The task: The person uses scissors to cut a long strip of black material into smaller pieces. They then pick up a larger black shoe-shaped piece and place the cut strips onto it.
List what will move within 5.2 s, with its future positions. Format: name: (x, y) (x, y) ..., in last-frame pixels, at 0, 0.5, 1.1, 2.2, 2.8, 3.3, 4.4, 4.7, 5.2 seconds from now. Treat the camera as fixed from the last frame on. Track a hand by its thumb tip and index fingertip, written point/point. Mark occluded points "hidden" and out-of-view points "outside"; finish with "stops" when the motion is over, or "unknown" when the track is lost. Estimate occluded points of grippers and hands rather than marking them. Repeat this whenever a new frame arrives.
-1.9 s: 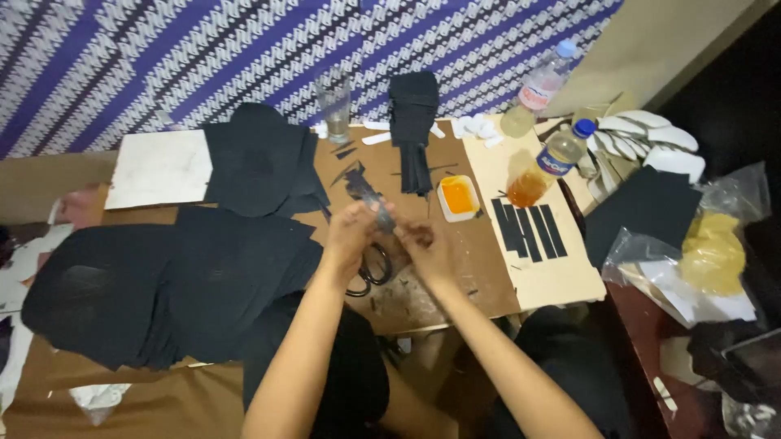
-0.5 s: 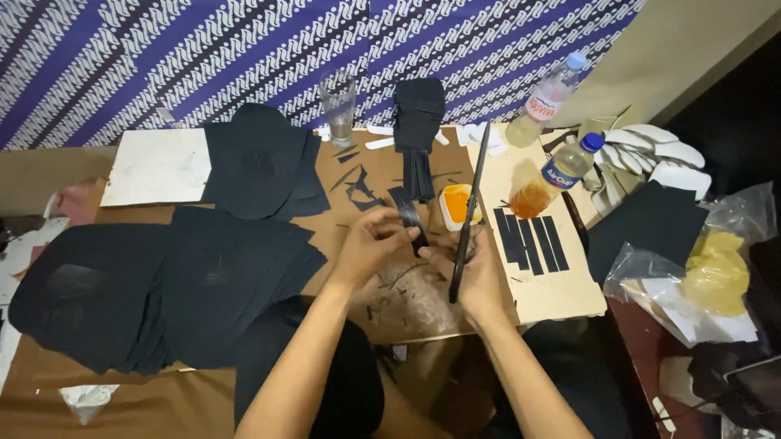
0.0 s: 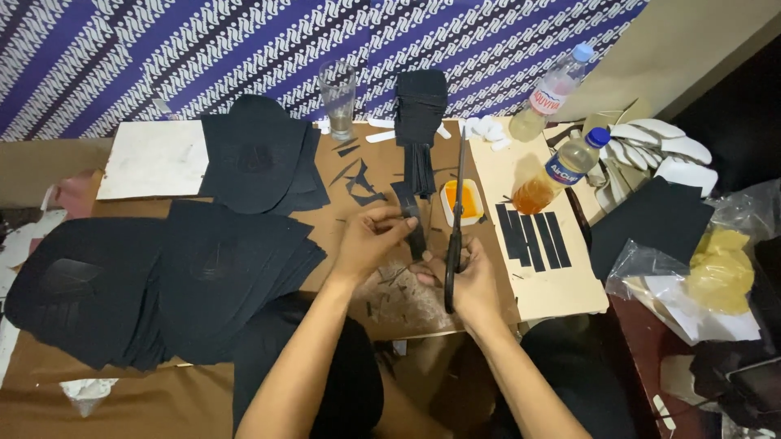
large black scissors: (456, 229) (466, 242) (473, 235) (438, 327) (438, 319) stops
black material strip: (411, 219) (403, 212) (419, 225) (418, 217) (431, 224) stops
left hand: (417, 222)/(408, 212) (410, 213)/(402, 200) (421, 232)/(411, 212) (415, 235)/(419, 202) (427, 248)/(437, 215) (423, 250)/(434, 216) (425, 246)/(429, 207) (429, 254)/(433, 211) (428, 253)/(432, 210)
right hand: (419, 254)/(442, 252) (444, 274)/(456, 265) (426, 243)/(449, 246) (430, 342)/(427, 345) (433, 334)/(427, 348) (429, 335)/(424, 351) (423, 335)/(422, 354) (432, 333)/(421, 344) (429, 330)/(426, 350)

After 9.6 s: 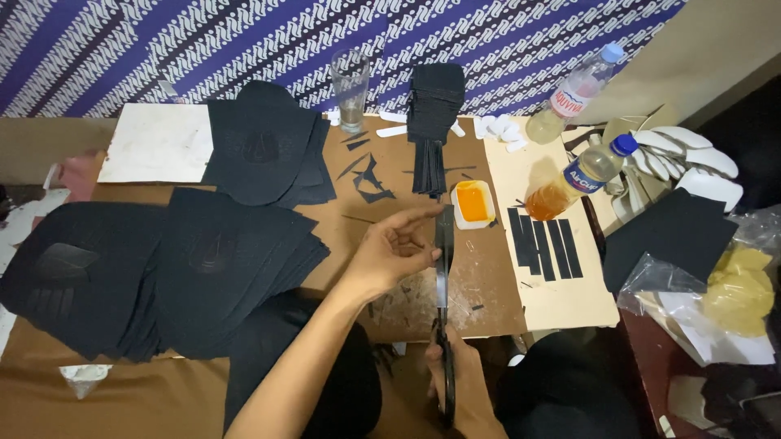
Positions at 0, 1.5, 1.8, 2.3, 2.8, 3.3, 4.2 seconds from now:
large black scissors: (443, 322) (444, 317) (445, 316) (446, 317) (443, 314) (452, 304) (486, 305)
black material strip: (445, 239) (446, 241) (448, 243) (448, 242) (444, 243) (441, 217) (437, 227)
narrow black strip: hidden hidden hidden hidden hidden (431, 258) (391, 246)
left hand: (439, 253)/(443, 211) (440, 259)/(443, 207) (444, 264)/(445, 213) (443, 265)/(444, 208) (442, 264)/(441, 211) (428, 260)/(426, 192) (373, 223)/(377, 210)
right hand: (429, 337)/(431, 353) (426, 329)/(429, 350) (432, 327)/(431, 344) (432, 321)/(431, 347) (430, 320)/(429, 342) (438, 313)/(430, 326) (477, 311)/(476, 345)

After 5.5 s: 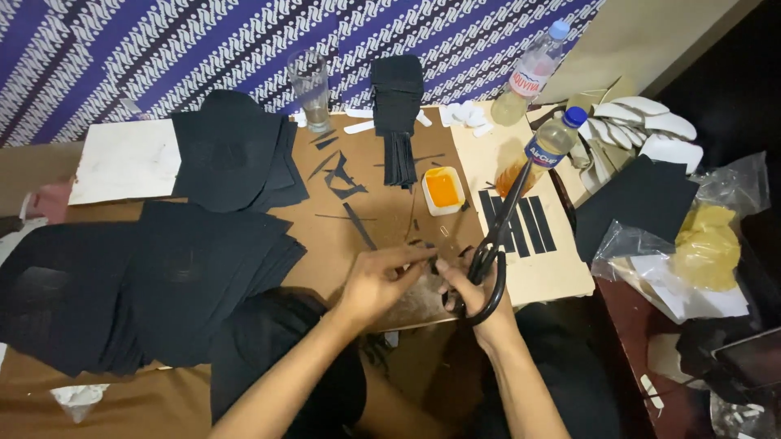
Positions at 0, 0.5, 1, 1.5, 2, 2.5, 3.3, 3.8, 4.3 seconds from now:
large black scissors: (492, 241) (481, 248) (478, 245) (493, 245) (483, 242) (417, 310) (448, 277) (408, 310) (409, 310)
black material strip: (430, 256) (425, 242) (422, 244) (429, 271) (424, 237) (398, 216) (407, 220) (396, 221) (398, 222)
left hand: (426, 264)/(435, 251) (421, 226)/(417, 203) (415, 226)/(412, 203) (399, 227)/(401, 230) (428, 260)/(428, 234) (396, 235)/(399, 206) (406, 252)/(406, 203) (391, 239)/(394, 196) (393, 241)/(394, 197)
right hand: (438, 260)/(457, 263) (426, 281)/(453, 277) (426, 280)/(453, 274) (437, 266)/(462, 266) (439, 260)/(461, 264) (407, 328)/(399, 332) (445, 290)/(422, 292) (402, 329)/(396, 334) (404, 334)/(400, 343)

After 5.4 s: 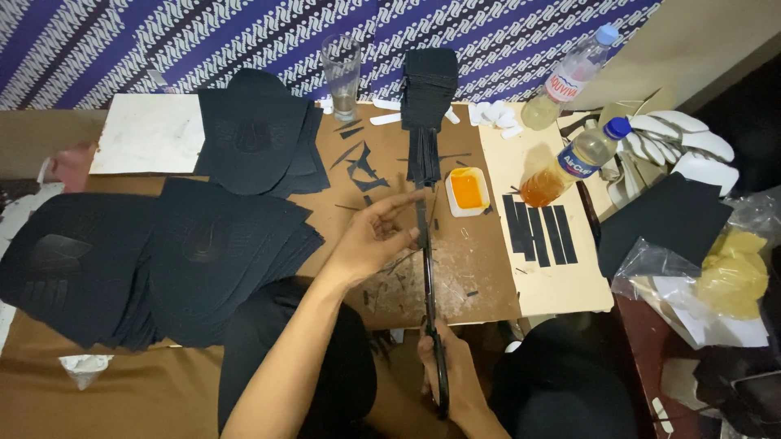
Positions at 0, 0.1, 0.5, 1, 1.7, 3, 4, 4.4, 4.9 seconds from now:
left hand: (416, 231)/(427, 193) (419, 231)/(425, 192) (421, 236)/(424, 191) (420, 235)/(422, 192) (419, 239)/(424, 194) (424, 242)/(428, 196) (426, 243)/(428, 197) (419, 234)/(420, 189) (423, 240)/(424, 194)

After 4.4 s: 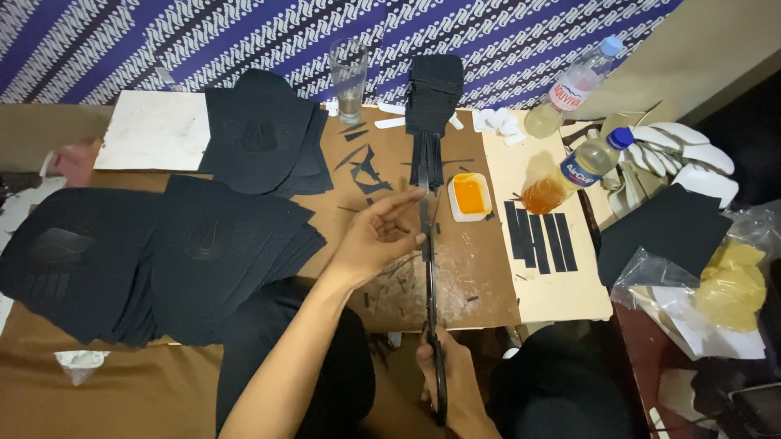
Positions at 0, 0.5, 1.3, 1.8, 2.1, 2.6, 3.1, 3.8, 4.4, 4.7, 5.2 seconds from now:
black material strip: (425, 216) (429, 227) (428, 228) (427, 228) (422, 225) (427, 237) stops

